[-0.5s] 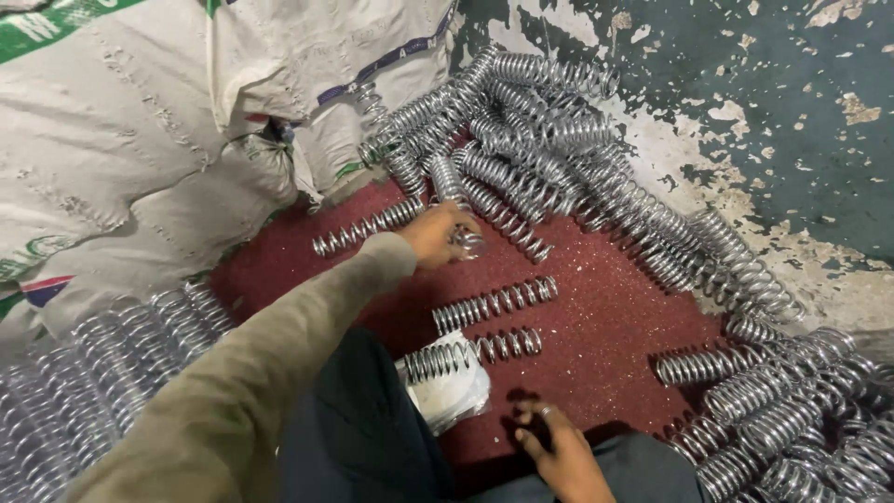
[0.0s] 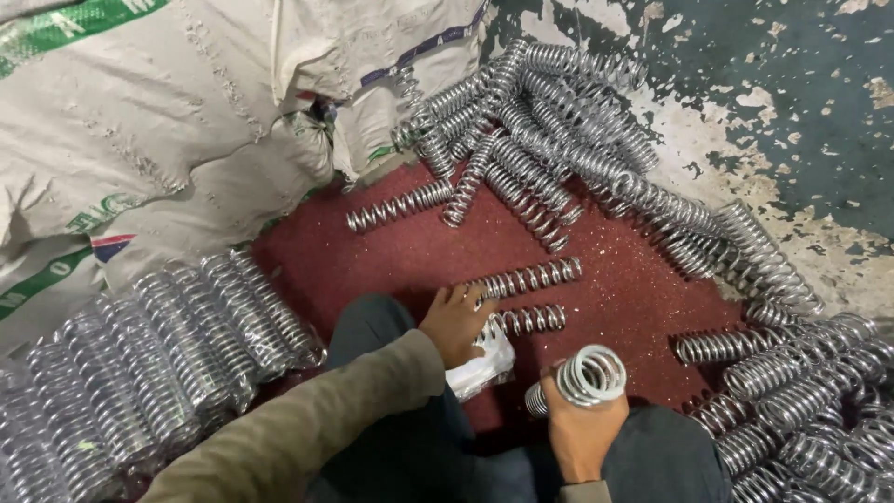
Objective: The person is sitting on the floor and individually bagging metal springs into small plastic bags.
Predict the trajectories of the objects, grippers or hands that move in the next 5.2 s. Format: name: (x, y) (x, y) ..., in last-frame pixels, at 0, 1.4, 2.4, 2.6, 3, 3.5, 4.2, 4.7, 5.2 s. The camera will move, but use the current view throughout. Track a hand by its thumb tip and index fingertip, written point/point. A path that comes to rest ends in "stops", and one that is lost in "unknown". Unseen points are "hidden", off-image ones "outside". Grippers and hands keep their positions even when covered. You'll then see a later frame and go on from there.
chrome coil spring: (576, 381) (544, 410) (544, 410) (544, 410) (542, 409) (536, 403) (534, 409) (542, 477) (393, 377)
clear plastic bag: hidden (492, 322) (472, 499) (525, 483) (527, 410) (532, 386) (535, 403) (542, 477) (392, 372)
chrome coil spring: (520, 281) (525, 250) stops
chrome coil spring: (506, 324) (502, 269) stops
left hand: (483, 339)/(498, 298) (457, 316)/(494, 311) (509, 424)/(511, 446) (533, 406)/(534, 415) (524, 381)/(523, 395) (498, 396)/(505, 373) (528, 469)/(515, 393) (575, 474)/(572, 474) (413, 381)/(389, 338)
right hand: (545, 369)/(566, 361) (507, 404)/(569, 353) (542, 476)/(538, 486) (576, 427)/(576, 439) (554, 389)/(550, 401) (546, 412)/(554, 401) (538, 428)/(537, 401) (560, 475)/(578, 432) (426, 471)/(436, 379)

